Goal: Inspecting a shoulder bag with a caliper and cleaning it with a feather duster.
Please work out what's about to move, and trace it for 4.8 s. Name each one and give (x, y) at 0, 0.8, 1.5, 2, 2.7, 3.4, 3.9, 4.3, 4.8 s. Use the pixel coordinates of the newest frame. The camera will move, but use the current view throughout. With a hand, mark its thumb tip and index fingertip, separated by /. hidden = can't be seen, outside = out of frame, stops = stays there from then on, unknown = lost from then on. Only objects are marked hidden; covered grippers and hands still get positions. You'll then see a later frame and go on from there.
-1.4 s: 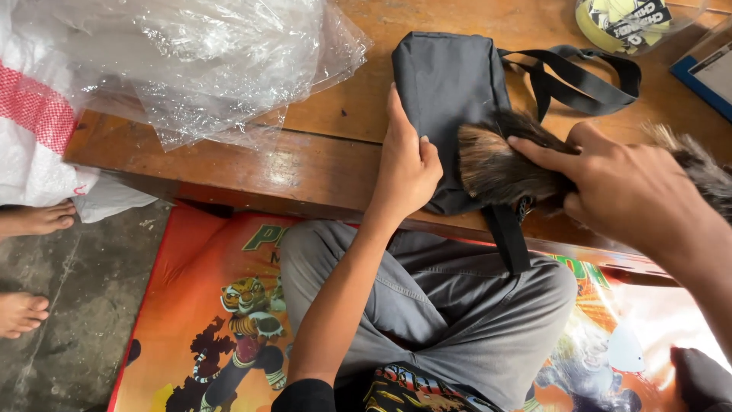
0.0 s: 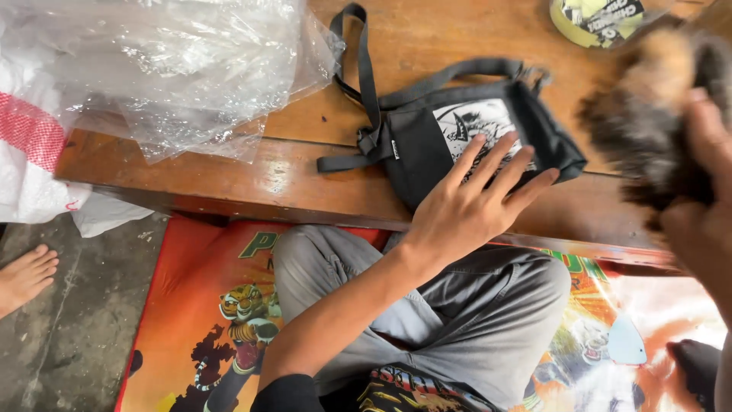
black shoulder bag with white print: (478, 142) (470, 149) (477, 94) (499, 106) (492, 101) (492, 99) (495, 97) (490, 95) (480, 95)
brown feather duster: (675, 132) (581, 170) (578, 198) (584, 214) (644, 205) (652, 212) (627, 233) (687, 166) (598, 121)
left hand: (518, 188)/(556, 170) (407, 200)/(401, 177) (454, 161)/(424, 121) (440, 181)/(459, 127) (460, 163)/(456, 139) (460, 163)/(456, 140) (463, 161)/(459, 138) (459, 162)/(457, 141) (454, 159)/(454, 138)
right hand: (695, 198)/(690, 102) (571, 219)/(557, 136) (543, 212)/(539, 143) (544, 214)/(527, 150) (604, 201)/(586, 141) (604, 195)/(589, 137) (585, 212)/(555, 157) (620, 151)/(612, 89) (539, 125)/(500, 77)

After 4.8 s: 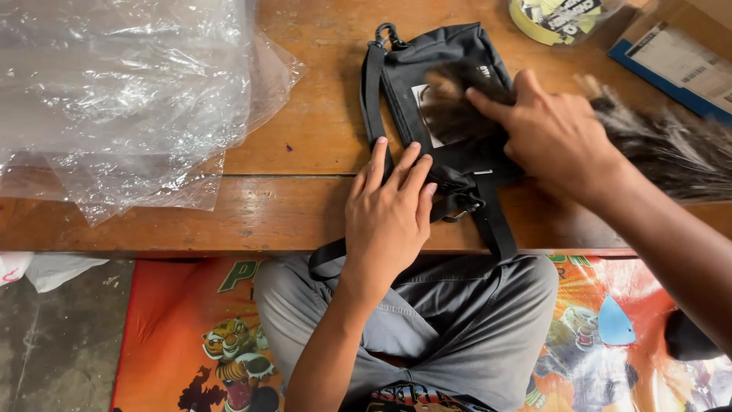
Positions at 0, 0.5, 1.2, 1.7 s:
brown feather duster: (572, 128) (530, 96) (574, 129) (624, 166)
right hand: (513, 136)/(468, 88) (494, 114)/(442, 54) (556, 150)/(492, 97) (619, 205)/(577, 131)

